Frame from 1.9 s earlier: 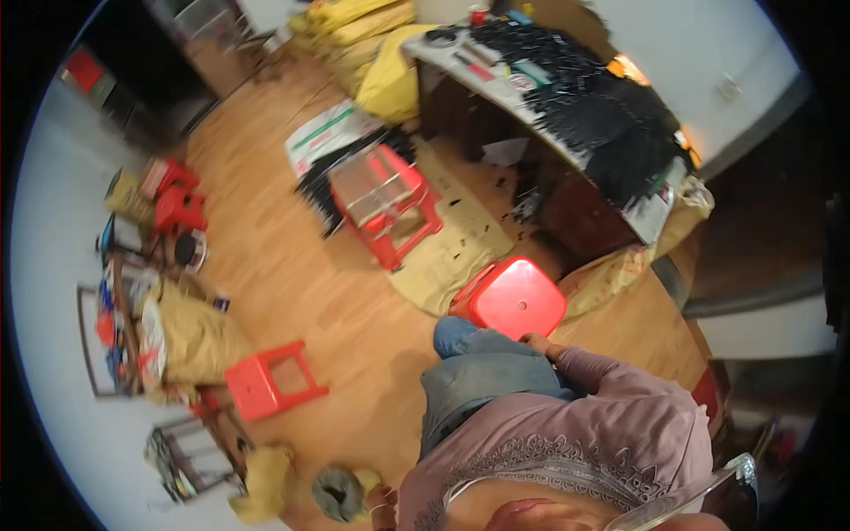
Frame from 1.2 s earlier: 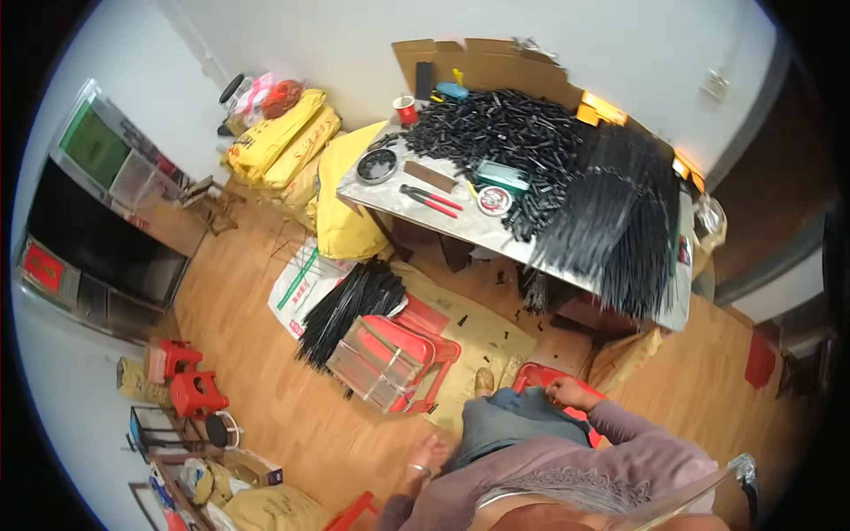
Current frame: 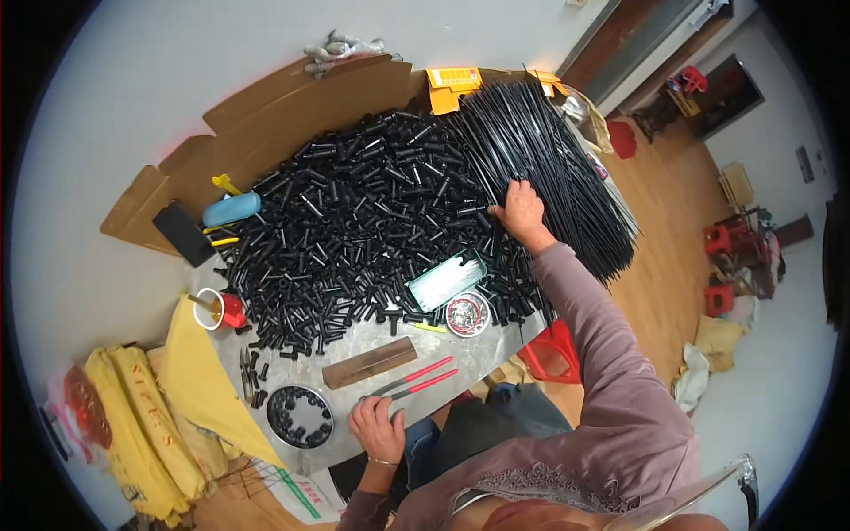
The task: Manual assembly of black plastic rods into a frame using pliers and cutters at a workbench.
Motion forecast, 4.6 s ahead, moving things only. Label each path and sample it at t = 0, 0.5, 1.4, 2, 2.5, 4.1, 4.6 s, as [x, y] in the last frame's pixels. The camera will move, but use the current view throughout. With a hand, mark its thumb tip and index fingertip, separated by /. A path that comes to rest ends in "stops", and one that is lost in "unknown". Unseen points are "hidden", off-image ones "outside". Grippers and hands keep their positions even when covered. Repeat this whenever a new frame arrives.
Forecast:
bundle of black umbrella ribs: hidden hidden hidden [407, 391] [433, 514] [374, 443] [338, 426]
left hand: [401, 414]/[388, 400] [411, 390]/[405, 376] [409, 401]/[403, 396] [471, 469]/[471, 417] outside [337, 429]/[340, 410] [327, 421]/[323, 405]
right hand: [496, 206]/[513, 187] [500, 186]/[512, 179] [517, 142]/[530, 131] [477, 408]/[466, 398] [444, 480]/[445, 475] [432, 456]/[415, 445] [489, 443]/[466, 436]

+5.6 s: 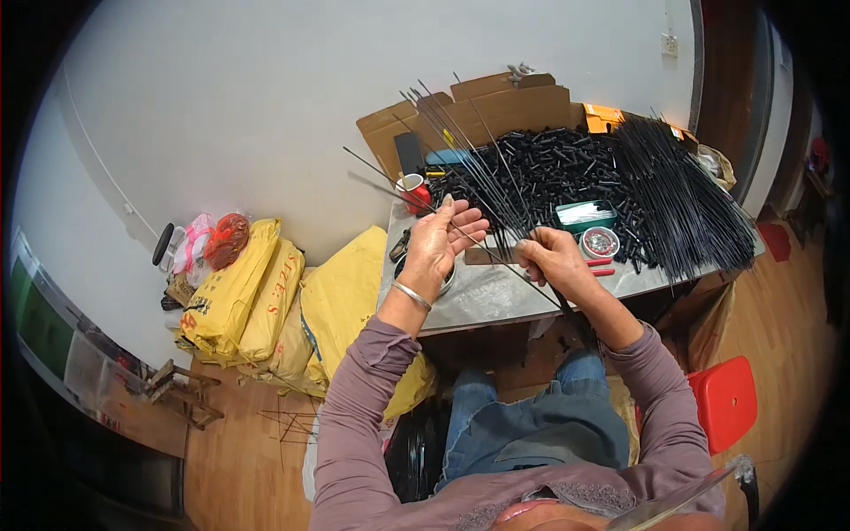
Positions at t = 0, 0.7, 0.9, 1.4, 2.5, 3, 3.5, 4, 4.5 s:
bundle of black umbrella ribs: [511, 228] [475, 231] [469, 221] [484, 217] [509, 272] [513, 271] [512, 260] stops
red-handled pliers: [594, 268] [567, 269] [558, 274] [583, 263] stops
left hand: [447, 195]/[466, 206] [468, 189]/[477, 184] [469, 195]/[480, 188] [495, 228]/[508, 221] [487, 285]/[473, 268] [521, 255]/[526, 241] [519, 252]/[525, 242] [519, 251]/[524, 238] [521, 249]/[524, 232]
right hand: [520, 246]/[525, 258] [549, 275]/[549, 272] [572, 280]/[572, 267] [520, 265]/[515, 217] [499, 271]/[488, 274] [508, 285]/[493, 269] [576, 218]/[574, 217] [578, 205]/[580, 206] [581, 208]/[581, 205]

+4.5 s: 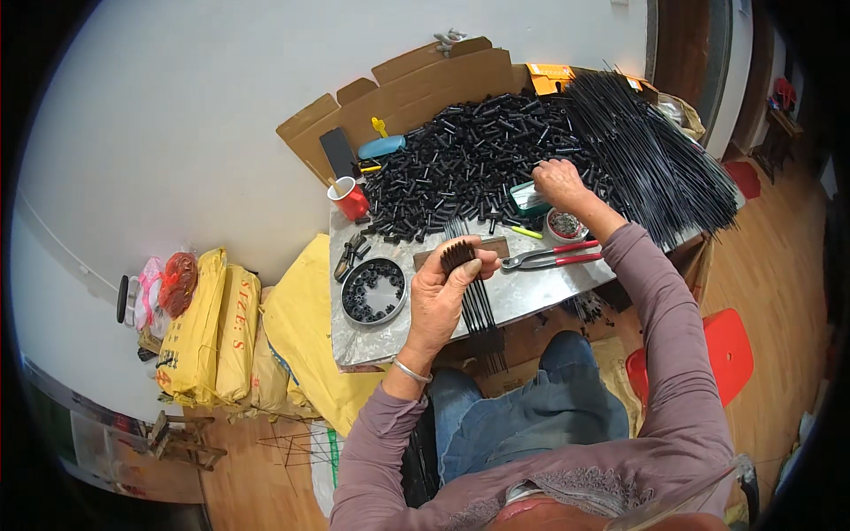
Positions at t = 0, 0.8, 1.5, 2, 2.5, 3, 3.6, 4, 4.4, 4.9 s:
bundle of black umbrella ribs: [470, 281] [470, 288] [471, 289] [469, 291] [466, 292] [468, 295] [462, 296] [455, 295] stops
thin metal wire: hidden [486, 243] [479, 239] [477, 242] [475, 243] [471, 249] [454, 253] [443, 259] [437, 257] [428, 256]
left hand: [476, 263]/[476, 240] [469, 256]/[470, 236] [476, 261]/[477, 240] [474, 263]/[476, 241] [475, 269]/[481, 247] [478, 272]/[482, 248] [468, 278]/[473, 260] [459, 283]/[460, 258] [455, 277]/[452, 259] [447, 270]/[441, 250]
right hand: [540, 183]/[540, 180] [508, 244]/[506, 238] [497, 246]/[497, 237] [496, 241]/[497, 235] [495, 250]/[491, 242] [493, 255]/[491, 248] [474, 251]/[473, 243] [460, 256]/[455, 247] [454, 257]/[449, 248] [447, 254]/[446, 246]

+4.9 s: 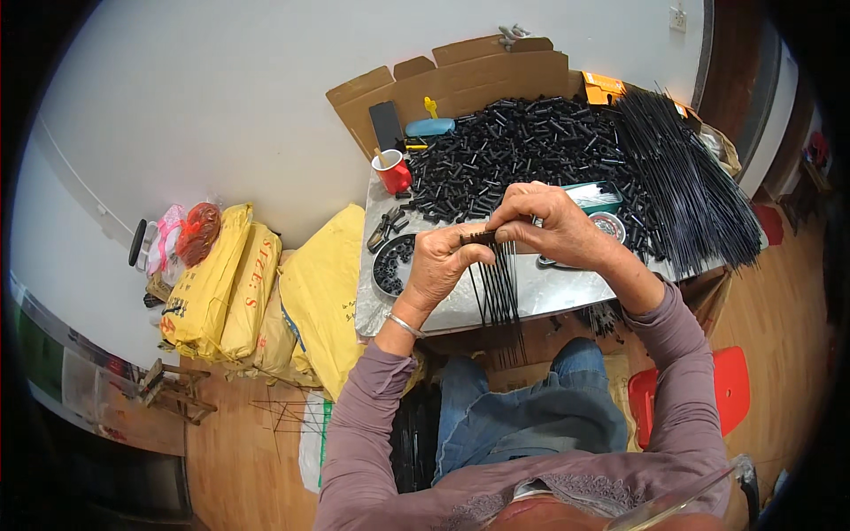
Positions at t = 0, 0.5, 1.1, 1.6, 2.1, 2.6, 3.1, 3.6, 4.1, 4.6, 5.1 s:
bundle of black umbrella ribs: [494, 276] [499, 278] [509, 279] [513, 279] [511, 295] [511, 284] stops
thin metal wire: [481, 235] [474, 235] [507, 244] [509, 205] [539, 285] [543, 308] [539, 310] [550, 283] [550, 290] [539, 310] [542, 303]
left hand: [496, 252]/[491, 232] [512, 259]/[511, 254] [525, 327]/[522, 271] [528, 325]/[513, 262] [532, 342]/[519, 281] [532, 344]/[520, 283] [534, 343]/[521, 284] [534, 343]/[522, 284] [535, 348]/[524, 292] stops
right hand: [500, 235]/[499, 227] [492, 241]/[489, 223] [559, 149]/[557, 153] [584, 192]/[586, 191] [590, 191]/[593, 189] [496, 208]/[497, 206] [520, 221]/[523, 221] stops

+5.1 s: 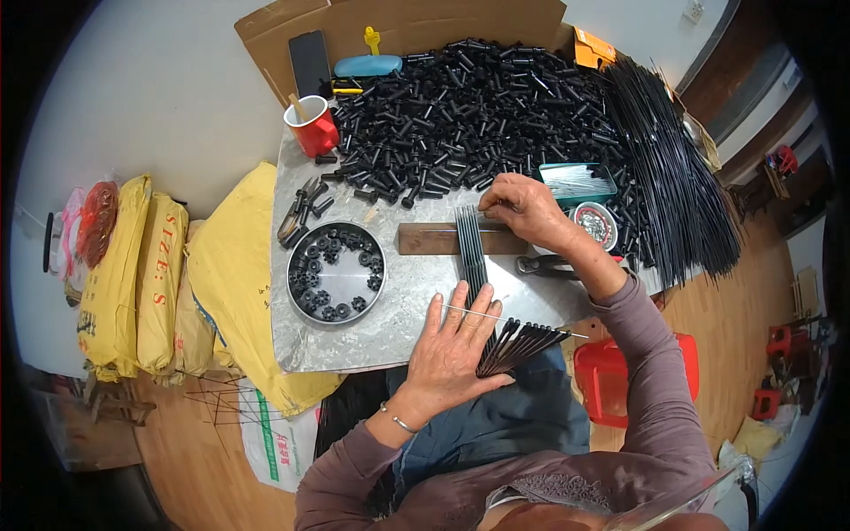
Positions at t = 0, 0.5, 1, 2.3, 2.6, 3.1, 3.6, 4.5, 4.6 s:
thin metal wire: [518, 321] [511, 324] hidden hidden [521, 304] [502, 332] [505, 342] [519, 357] [519, 357]
thin metal wire: [471, 212] [467, 217] [468, 216] [457, 215] [467, 218] [461, 234] stops
thin metal wire: hidden hidden hidden hidden hidden hidden [512, 200] [489, 224] [489, 224]
right hand: [493, 209]/[489, 205] [491, 212]/[485, 208] [479, 207]/[477, 205] [480, 209]/[469, 196] [499, 211]/[498, 207] [571, 187]/[572, 185] [524, 198]/[521, 192] [519, 220]/[512, 216] [519, 219]/[512, 216]

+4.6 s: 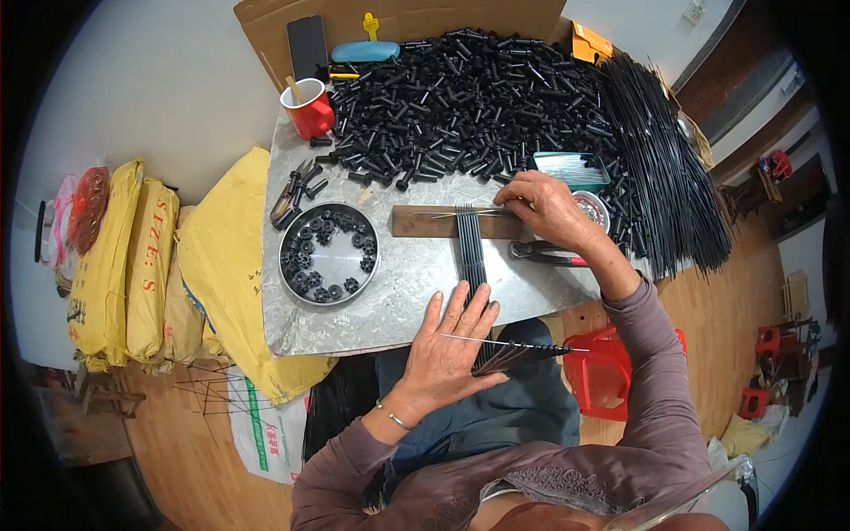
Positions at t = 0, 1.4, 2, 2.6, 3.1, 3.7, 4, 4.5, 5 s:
bundle of black umbrella ribs: [474, 289] [477, 291] [480, 261] [343, 429] [474, 432] [478, 247] [430, 337] [458, 364] [548, 435]
thin metal wire: [511, 342] [524, 342] [513, 307] hidden hidden hidden [429, 315] [460, 350] [488, 386]
thin metal wire: [448, 215] [448, 215] hidden hidden hidden hidden hidden [492, 367] [557, 371]
thin metal wire: [483, 208] [460, 210] hidden hidden hidden hidden hidden [496, 362] [564, 367]
left hand: [500, 378]/[495, 309] [503, 377]/[497, 308] [498, 373]/[493, 306] [244, 417]/[323, 316] [479, 444]/[473, 445] [529, 308]/[528, 314] [458, 375]/[465, 376] [483, 387]/[488, 379] [517, 386]/[541, 388]
right hand: [513, 205]/[506, 201] [481, 202]/[476, 194] [489, 242]/[468, 226] [443, 446]/[443, 443] [491, 438]/[489, 431] [446, 368]/[440, 359] [455, 430]/[447, 422] [469, 441]/[456, 437] [642, 419]/[566, 382]

